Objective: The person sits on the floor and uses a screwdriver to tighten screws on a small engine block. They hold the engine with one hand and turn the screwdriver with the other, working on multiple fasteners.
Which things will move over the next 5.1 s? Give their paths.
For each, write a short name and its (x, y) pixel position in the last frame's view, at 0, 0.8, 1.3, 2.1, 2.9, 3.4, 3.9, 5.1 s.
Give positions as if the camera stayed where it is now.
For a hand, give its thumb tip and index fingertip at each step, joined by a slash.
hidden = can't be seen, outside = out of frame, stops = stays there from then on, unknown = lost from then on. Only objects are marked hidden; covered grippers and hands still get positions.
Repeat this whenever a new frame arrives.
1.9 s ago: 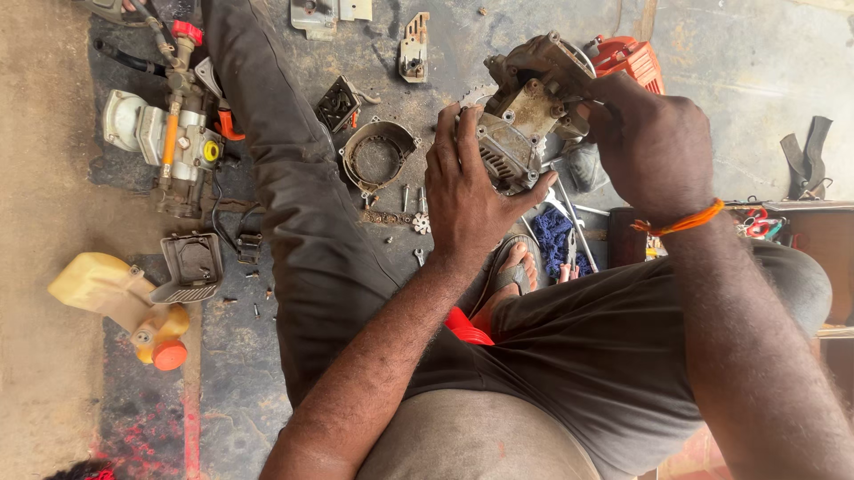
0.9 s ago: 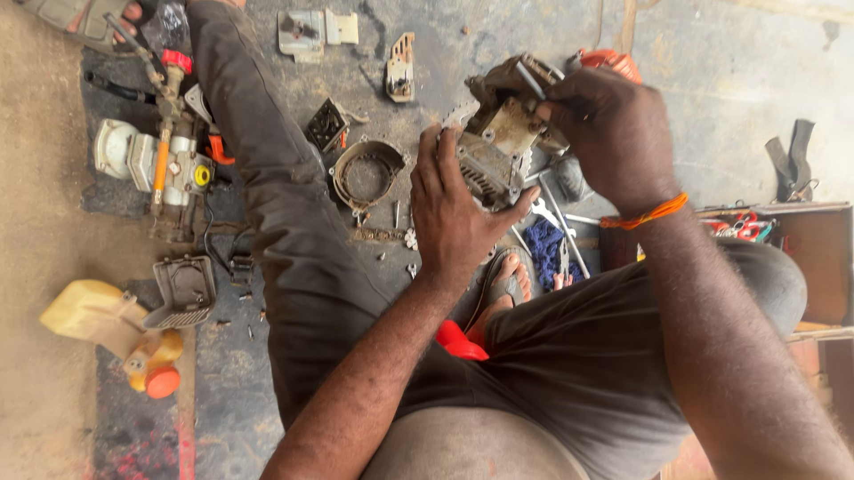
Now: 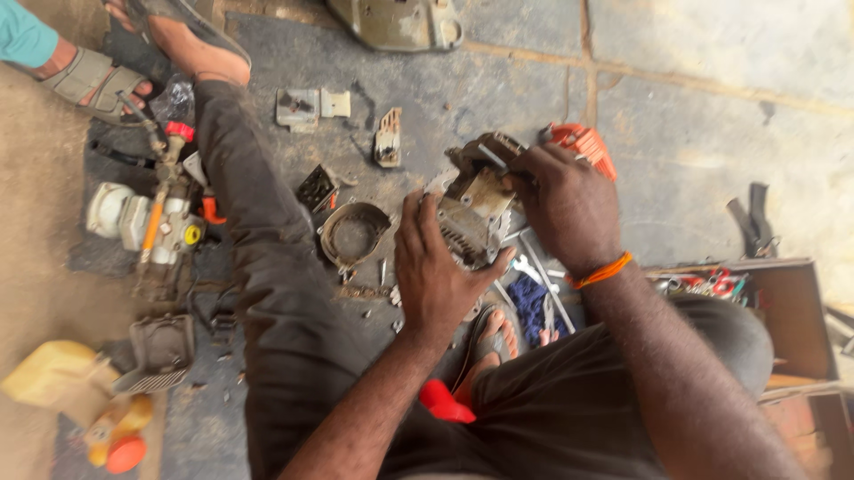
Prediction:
thin metal L-shaped key screwdriver: (496, 160) (496, 158) (497, 160) (503, 153) (525, 218) (545, 191) (517, 164) (526, 167)
right hand: (510, 180)/(519, 169) (500, 175)/(514, 168) (497, 176)/(514, 169) (499, 180)/(502, 156) (490, 242)/(517, 195) (573, 178)/(595, 175) (526, 198)/(525, 183) (533, 184)/(526, 173)

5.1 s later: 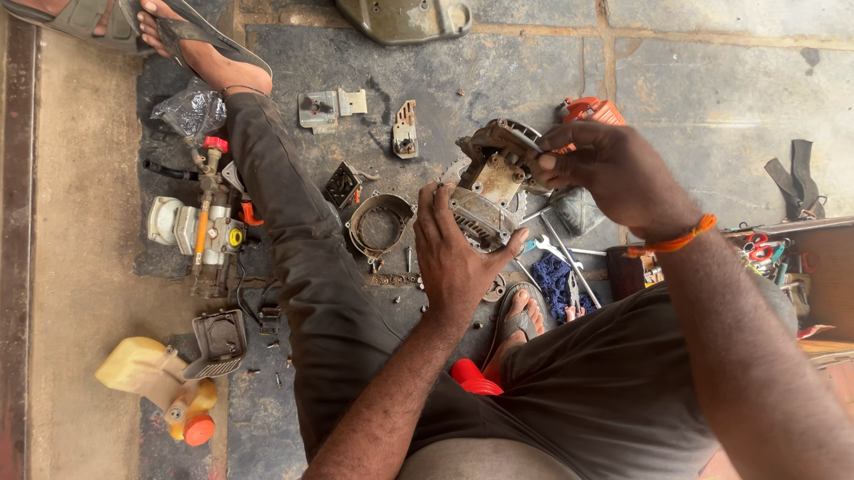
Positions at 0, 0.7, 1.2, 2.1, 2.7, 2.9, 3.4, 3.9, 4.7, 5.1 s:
thin metal L-shaped key screwdriver: (536, 147) (512, 146) (509, 142) (509, 137) (532, 161) (535, 157) (507, 148) (497, 151) (503, 140) (500, 145)
right hand: (544, 163)/(537, 152) (523, 168)/(528, 155) (518, 162)/(525, 153) (510, 163)/(509, 140) (524, 180)/(516, 172) (539, 174)/(539, 154) (518, 167)/(516, 154) (511, 168)/(513, 156) (521, 156)/(521, 142) (514, 162)/(509, 136)

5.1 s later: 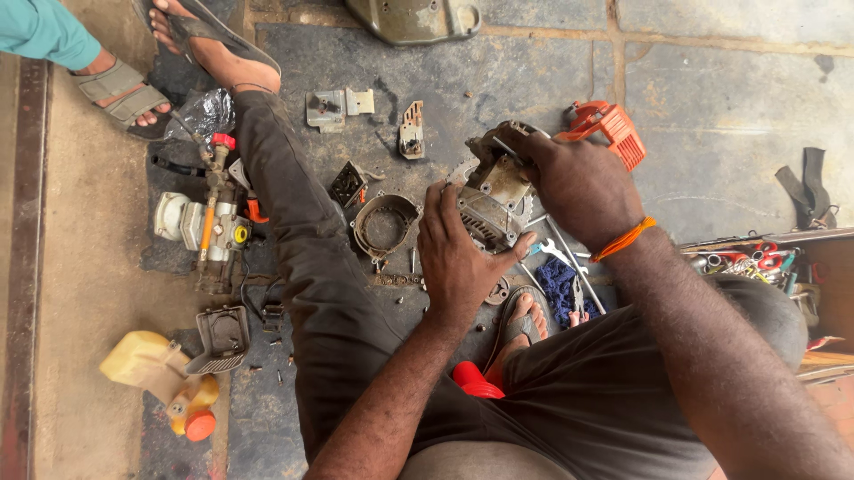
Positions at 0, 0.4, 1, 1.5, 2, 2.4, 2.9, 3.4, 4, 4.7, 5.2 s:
small grimy metal engine block: (503, 184) (503, 185) (502, 184) (502, 184) (503, 184) (501, 183) (504, 183) (502, 182) (509, 177) (524, 163) (506, 168)
thin metal L-shaped key screwdriver: (507, 148) (506, 146) (507, 156) (501, 173) (503, 172) (494, 177) (535, 193) (559, 170) (538, 162) (573, 162) (547, 164)
left hand: (532, 240)/(454, 184) (532, 240)/(451, 186) (533, 240)/(453, 184) (534, 238)/(453, 183) (531, 239)/(451, 184) (531, 239)/(450, 183) (531, 242)/(450, 186) (528, 235)/(449, 183) (542, 244)/(462, 119) (501, 194)/(479, 141) (504, 229)/(460, 165)
right hand: (520, 166)/(516, 139) (532, 168)/(513, 135) (530, 166)/(524, 142) (541, 179)/(519, 158) (540, 177)/(525, 152) (487, 203)/(497, 168) (526, 217)/(561, 174) (567, 185)/(574, 144) (532, 162)/(512, 144) (537, 153)/(535, 133) (540, 158)/(535, 151)

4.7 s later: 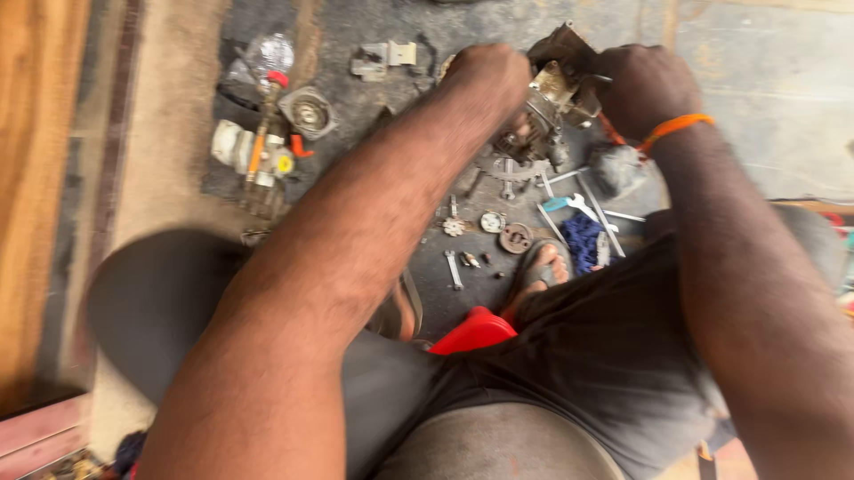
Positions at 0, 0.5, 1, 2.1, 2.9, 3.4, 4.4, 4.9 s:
small grimy metal engine block: (552, 91) (535, 101) (543, 107) (536, 116) (535, 118) (531, 128) (532, 108) (536, 111)
thin metal L-shaped key screwdriver: (600, 79) (574, 85) (573, 102) (564, 109) (553, 115) (556, 121) (555, 91) (561, 121)
left hand: (527, 123)/(508, 70) (528, 162)/(489, 101) (562, 162)/(508, 121) (583, 184)/(503, 125) (575, 185)/(506, 118) (578, 191)/(503, 121) (580, 169)/(502, 97) (573, 184)/(504, 113)
right hand: (562, 68)/(562, 51) (566, 78)/(563, 73) (579, 115)/(575, 87) (566, 104)/(575, 122) (556, 112)/(566, 126) (552, 126)/(558, 144) (541, 75)/(547, 99) (552, 150)/(597, 98)

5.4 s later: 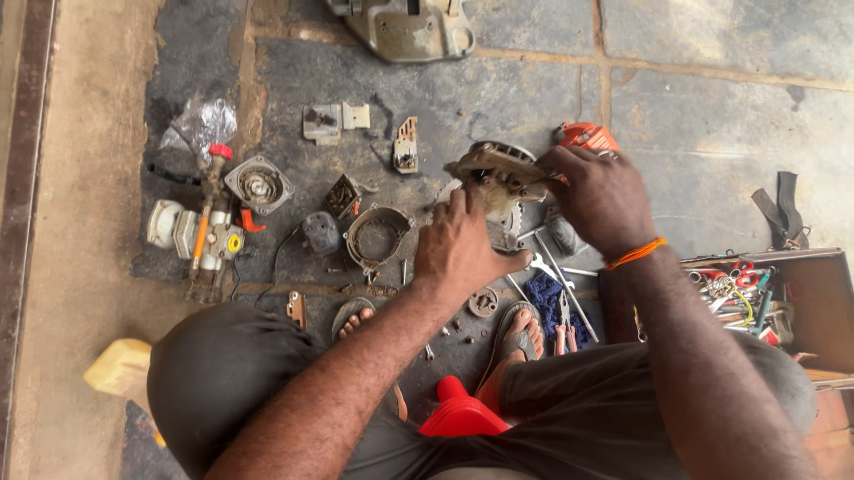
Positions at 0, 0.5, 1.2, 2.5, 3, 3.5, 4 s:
thin metal L-shaped key screwdriver: (546, 179) (521, 182) (534, 189) (506, 184) (509, 184) (504, 185) (524, 198)
right hand: (544, 185)/(542, 163) (524, 199)/(516, 176) (542, 191)/(552, 192) (509, 181)/(523, 199) (512, 183)/(527, 192) (504, 188)/(523, 191) (527, 223)/(523, 194)

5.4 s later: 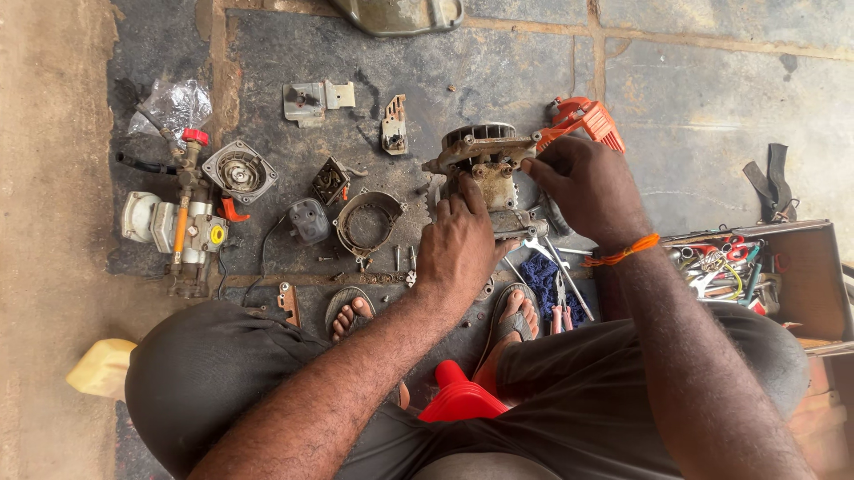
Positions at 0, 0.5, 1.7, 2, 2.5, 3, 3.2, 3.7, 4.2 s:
small grimy metal engine block: (488, 180) (489, 178) (486, 178) (485, 179) (486, 180) (489, 179) (487, 182) (480, 187) (473, 189)
thin metal L-shaped key screwdriver: (522, 165) (514, 163) (503, 166) (516, 187) (539, 158) (528, 159) (518, 166) (511, 168) (501, 173)
left hand: (521, 248)/(460, 176) (525, 244)/(462, 176) (525, 244)/(461, 177) (521, 245)/(456, 176) (516, 250)/(457, 178) (515, 248)/(460, 177) (515, 250)/(458, 177) (504, 252)/(449, 178) (498, 254)/(442, 180)
right hand: (528, 166)/(543, 167) (517, 162)/(535, 168) (507, 165)/(528, 167) (509, 208)/(524, 187) (545, 160)/(576, 141) (532, 171)/(534, 150) (520, 171)/(515, 152) (515, 175)/(522, 166) (502, 178)/(498, 168)

